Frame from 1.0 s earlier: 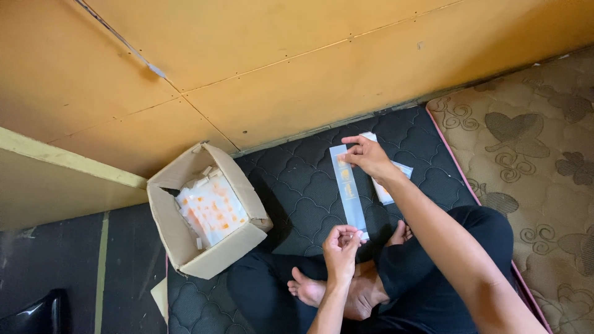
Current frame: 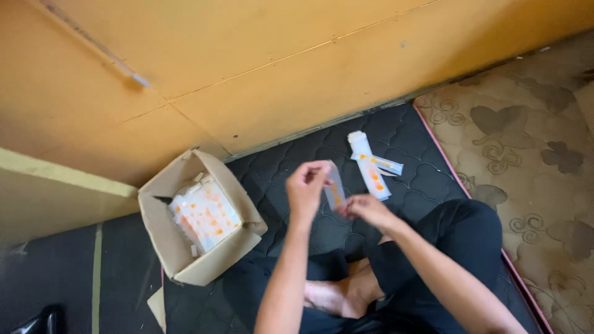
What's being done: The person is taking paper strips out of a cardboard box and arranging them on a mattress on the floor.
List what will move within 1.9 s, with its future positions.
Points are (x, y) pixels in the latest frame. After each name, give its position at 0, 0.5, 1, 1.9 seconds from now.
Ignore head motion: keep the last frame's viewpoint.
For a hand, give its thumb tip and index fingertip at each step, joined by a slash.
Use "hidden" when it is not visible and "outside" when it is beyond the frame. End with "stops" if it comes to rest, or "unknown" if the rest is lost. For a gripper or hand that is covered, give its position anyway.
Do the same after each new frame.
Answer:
translucent strip with orange print: (334, 189) (334, 196) (345, 203) (352, 213)
left hand: (329, 169)/(327, 165) (325, 158)/(325, 162) (337, 175)/(337, 173) (352, 214)/(349, 198)
right hand: (346, 209)/(341, 208) (343, 232)/(347, 238) (347, 199)/(344, 204) (343, 188)/(341, 190)

